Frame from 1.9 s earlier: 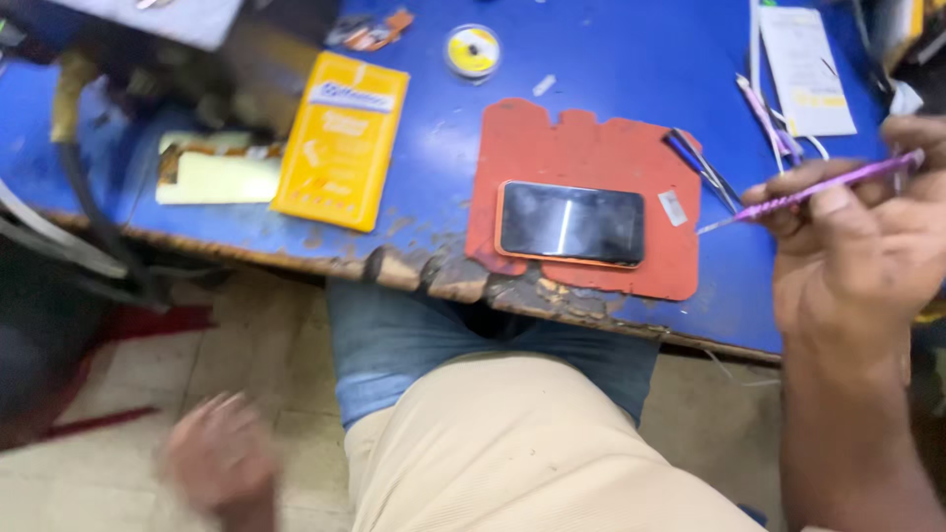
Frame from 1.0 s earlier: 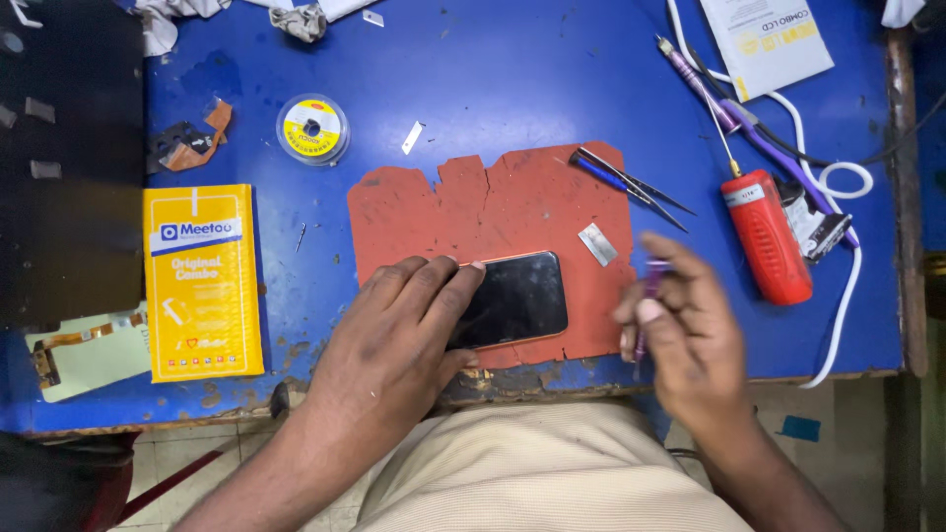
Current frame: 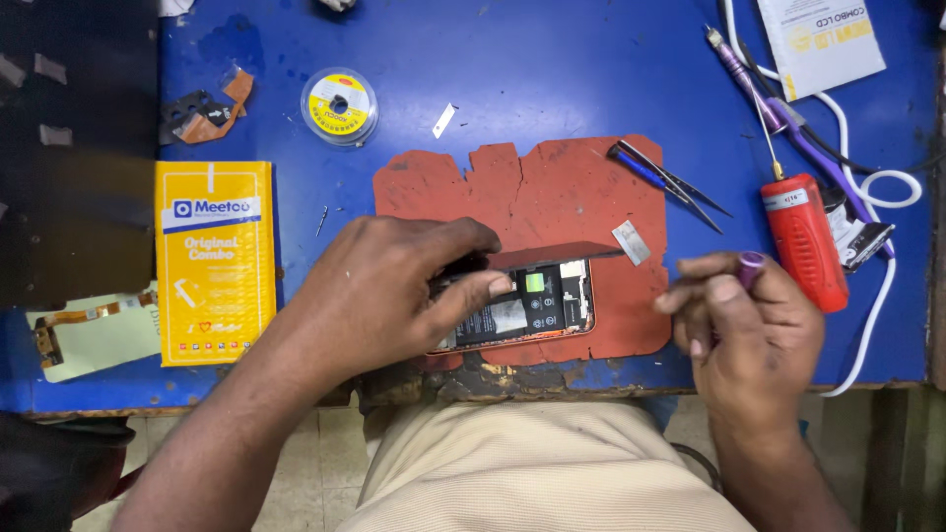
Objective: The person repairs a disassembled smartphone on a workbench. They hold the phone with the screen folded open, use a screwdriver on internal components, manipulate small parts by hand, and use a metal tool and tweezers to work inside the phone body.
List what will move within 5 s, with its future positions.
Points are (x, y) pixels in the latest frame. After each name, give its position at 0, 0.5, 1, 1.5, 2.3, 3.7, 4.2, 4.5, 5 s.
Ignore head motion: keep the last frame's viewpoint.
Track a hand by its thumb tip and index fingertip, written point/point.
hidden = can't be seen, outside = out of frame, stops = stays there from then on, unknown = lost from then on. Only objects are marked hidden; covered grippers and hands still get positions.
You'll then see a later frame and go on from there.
smartphone with orange frame: (510, 300) (499, 292) (484, 290) (482, 286) (481, 290) (495, 293) (496, 293) (491, 295) (488, 294)
purple precision screwdriver: (743, 278) (664, 305) (558, 300) (532, 296) (509, 289) (533, 292) (579, 304) (535, 297) (518, 299)
left hand: (500, 286)/(484, 255) (481, 260)/(481, 212) (462, 235)/(484, 200) (454, 227)/(480, 195) (459, 235)/(481, 201) (457, 295)/(472, 270) (463, 306)/(479, 285) (466, 295)/(474, 267) (457, 297)/(474, 265)
right hand: (724, 276)/(694, 274) (658, 298)/(701, 296) (551, 303)/(551, 259) (529, 302)/(539, 266) (513, 302)/(495, 288) (573, 297)/(536, 275) (598, 289)/(612, 264) (560, 288)/(552, 265) (549, 286)/(524, 273)

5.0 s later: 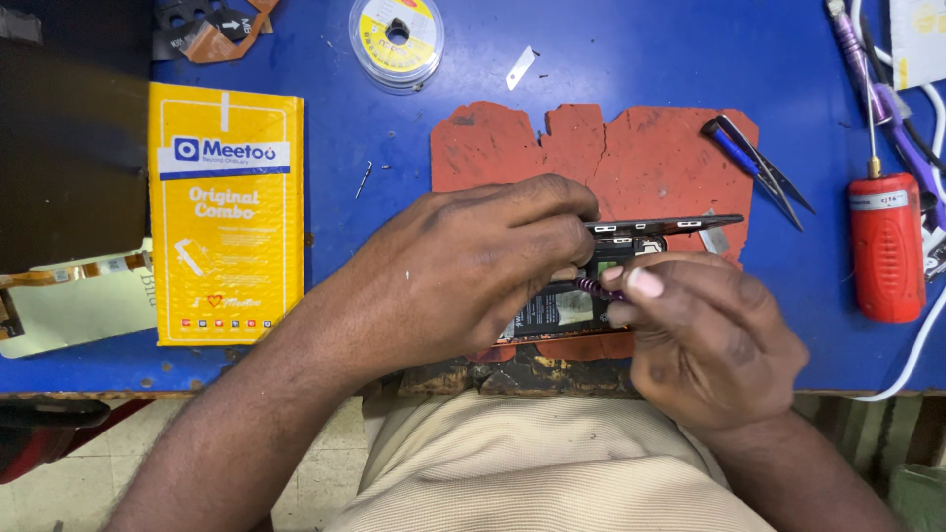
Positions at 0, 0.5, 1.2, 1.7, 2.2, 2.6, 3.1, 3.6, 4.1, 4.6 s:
purple precision screwdriver: (612, 294) (604, 288) (591, 288) (590, 294) (588, 290) (593, 295) (693, 320) (697, 329) (621, 302) (616, 307)
left hand: (541, 286)/(574, 252) (534, 289)/(571, 259) (538, 291)/(571, 257) (539, 286)/(562, 259) (540, 286)/(561, 262) (537, 284)/(557, 261) (556, 304)/(555, 270) (536, 292)/(561, 265) (529, 301)/(564, 268) (530, 302)/(565, 269)
right hand: (639, 280)/(639, 268) (603, 290)/(630, 289) (615, 297)/(594, 303) (616, 319)/(597, 310) (610, 302)/(599, 290) (620, 294)/(616, 292) (704, 306)/(768, 289) (666, 314)/(665, 286) (584, 293)/(619, 286) (582, 300)/(611, 286)

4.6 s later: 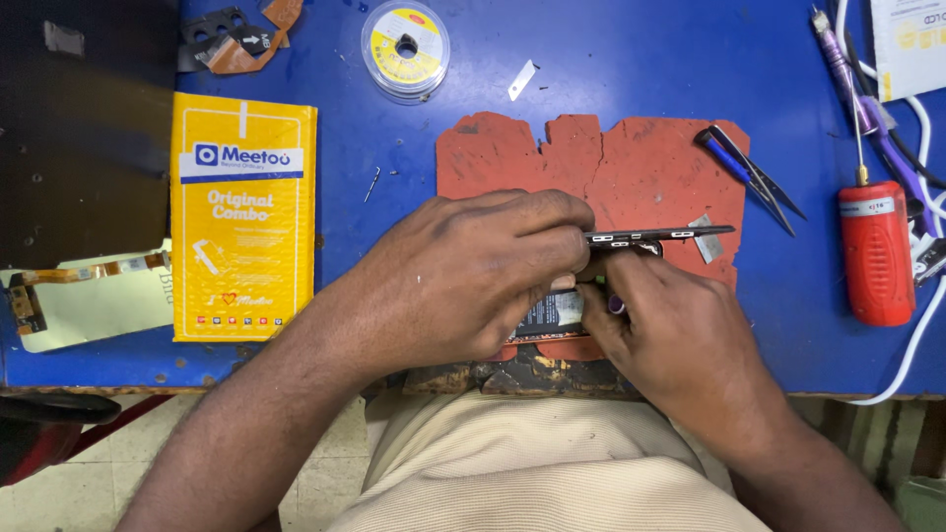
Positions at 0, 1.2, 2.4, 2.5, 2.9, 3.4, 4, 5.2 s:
purple precision screwdriver: (615, 304) (620, 307) (622, 302) (618, 301) (610, 304) (606, 303) (607, 304) (675, 54)
right hand: (582, 298)/(610, 284) (583, 305)/(599, 280) (581, 298)/(604, 277) (582, 295)/(606, 279) (579, 299)/(608, 284) (576, 300)/(602, 280) (573, 302)/(603, 282) (644, 68)/(652, 41)

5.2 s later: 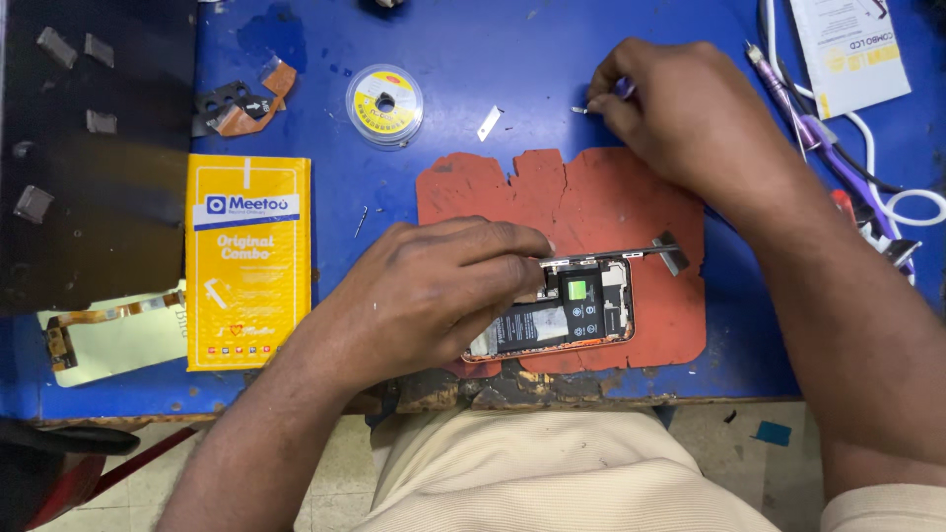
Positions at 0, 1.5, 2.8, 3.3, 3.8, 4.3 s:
smartphone with orange frame: (544, 306) (562, 316) (533, 303) (536, 295) (545, 303) (541, 302)
purple precision screwdriver: (625, 89) (703, 316) (827, 251) (774, 323) (634, 314) (597, 313)
left hand: (511, 302)/(525, 280) (554, 80)/(550, 75) (482, 272)/(507, 251) (487, 242)/(508, 227) (501, 269)/(526, 238) (499, 280)/(532, 241)
right hand: (599, 102)/(604, 79) (631, 282)/(640, 261) (730, 239)/(743, 206) (849, 306)/(808, 303) (624, 318)/(684, 294) (588, 320)/(617, 291)

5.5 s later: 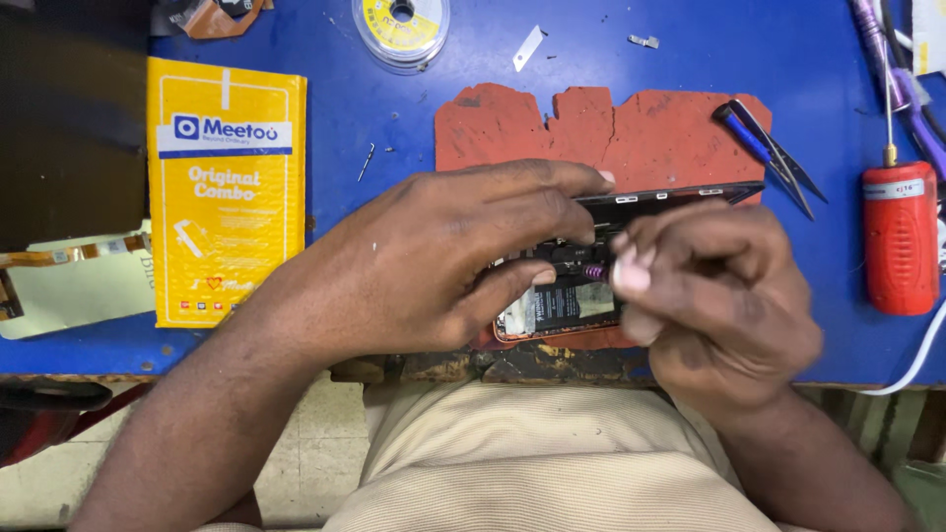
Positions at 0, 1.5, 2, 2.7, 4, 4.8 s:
purple precision screwdriver: (609, 275) (624, 282) (615, 291) (598, 289) hidden (585, 287)
left hand: (544, 286)/(577, 230) (553, 286)/(556, 257) (525, 268)/(587, 221) (536, 262)/(597, 196) (527, 258)/(599, 198) (558, 256)/(615, 204)
right hand: (635, 276)/(633, 261) (656, 274)/(663, 267) (621, 279)/(643, 255) (611, 283)/(628, 276) (617, 322)/(610, 300) (616, 293)/(603, 280)

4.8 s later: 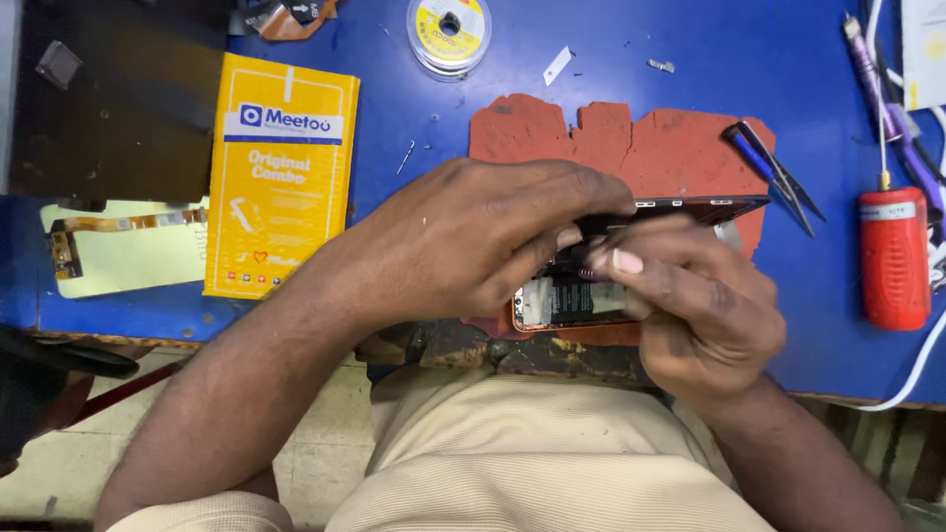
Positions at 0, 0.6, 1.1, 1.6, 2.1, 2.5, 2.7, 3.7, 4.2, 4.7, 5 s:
smartphone with orange frame: (606, 273) (607, 273) (607, 272) (609, 274) (606, 268) (604, 266) (603, 265) (586, 270) (597, 270) stops
purple precision screwdriver: (594, 273) (598, 267) (604, 274) (701, 288) (606, 267) (598, 267) (598, 267) (575, 263) (582, 269) (602, 271) (737, 285)
left hand: (570, 244)/(625, 196) (564, 246)/(602, 209) (555, 249)/(577, 225) (563, 291)/(578, 250) (559, 248)/(576, 226) (561, 234)/(584, 208) (561, 236)/(584, 210) (562, 238)/(580, 211) (555, 236)/(581, 210) (560, 246)/(572, 221) (573, 256)/(570, 228)
right hand: (622, 284)/(611, 261) (623, 289)/(614, 281) (631, 280)/(633, 268) (701, 286)/(776, 259) (621, 265)/(640, 248) (620, 264)/(634, 251) (621, 264)/(624, 252) (607, 272)/(605, 261) (601, 273)/(604, 263) (645, 283)/(635, 259) (751, 278)/(855, 257)

